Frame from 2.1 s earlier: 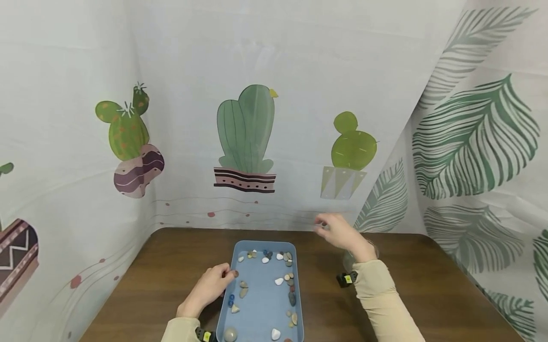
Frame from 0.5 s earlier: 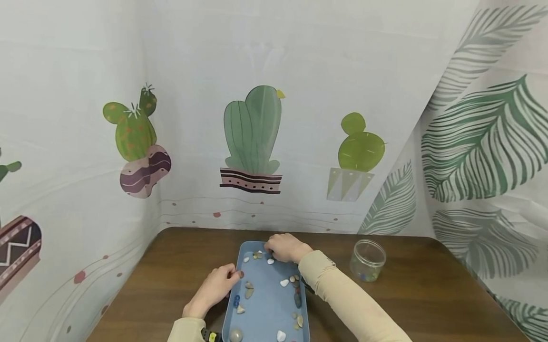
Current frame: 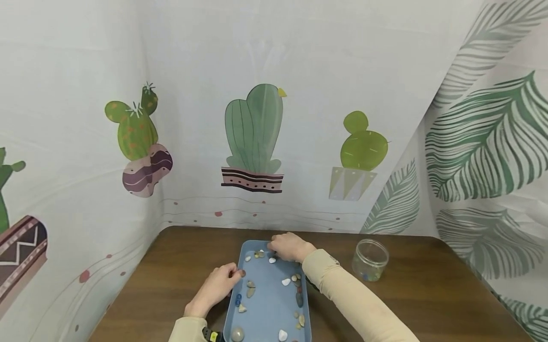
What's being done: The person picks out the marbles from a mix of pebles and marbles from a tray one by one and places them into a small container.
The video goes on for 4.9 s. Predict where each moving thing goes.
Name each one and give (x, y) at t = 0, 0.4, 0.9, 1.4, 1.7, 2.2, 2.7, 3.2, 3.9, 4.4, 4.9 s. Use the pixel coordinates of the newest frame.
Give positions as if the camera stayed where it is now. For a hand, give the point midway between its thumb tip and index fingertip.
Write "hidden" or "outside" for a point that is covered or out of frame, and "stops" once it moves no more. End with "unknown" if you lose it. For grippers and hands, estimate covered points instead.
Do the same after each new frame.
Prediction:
dark teal marble: (273, 253) (286, 248) (304, 242) (340, 239) (363, 239) hidden hidden hidden hidden hidden hidden
right hand: (276, 256) (280, 252) (307, 246) (341, 242) (365, 242) (376, 249) (376, 251) (373, 245) (335, 258) (307, 280) (300, 287)

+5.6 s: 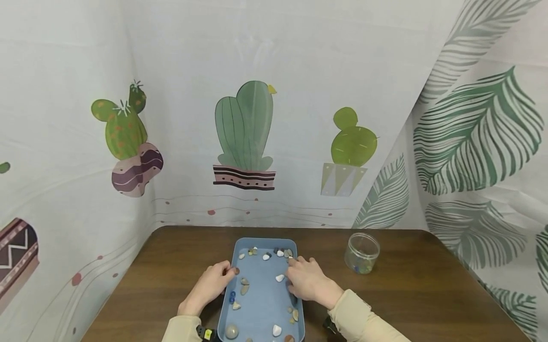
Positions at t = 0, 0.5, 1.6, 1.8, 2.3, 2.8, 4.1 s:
reddish marble: hidden hidden (297, 274) (306, 270) (336, 252) (361, 242) hidden
right hand: (292, 286) (294, 286) (301, 281) (309, 275) (338, 257) (362, 245) (364, 245)

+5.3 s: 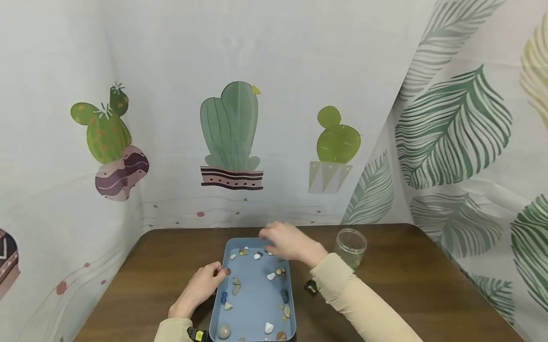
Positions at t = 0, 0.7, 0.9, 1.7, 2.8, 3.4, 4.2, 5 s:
blue marble: (224, 294) (224, 294) (224, 294) (224, 292) (264, 275) (286, 265) (332, 237) hidden
right hand: (264, 248) (232, 285) (232, 288) (230, 297) (266, 279) (289, 269) (334, 240) (354, 236)

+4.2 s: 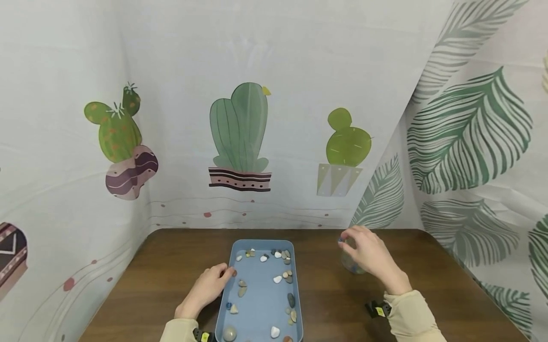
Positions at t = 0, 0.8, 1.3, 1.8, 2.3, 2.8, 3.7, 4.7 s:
right hand: (343, 244) (363, 240) (363, 241) (360, 240) (327, 246) (280, 256) (231, 302) (238, 301)

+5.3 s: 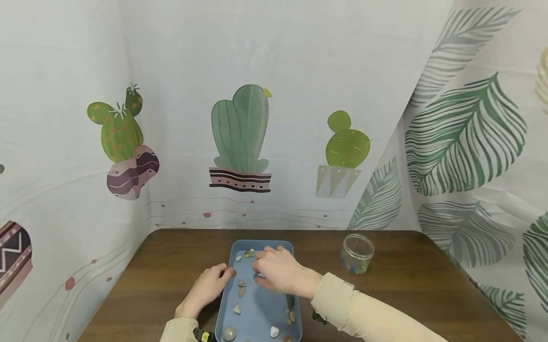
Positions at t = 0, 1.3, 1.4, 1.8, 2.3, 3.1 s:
blue marble: (256, 276) (333, 253) (340, 250) (355, 244) hidden hidden
right hand: (259, 280) (336, 256) (343, 253) (359, 247) (365, 244) (362, 243)

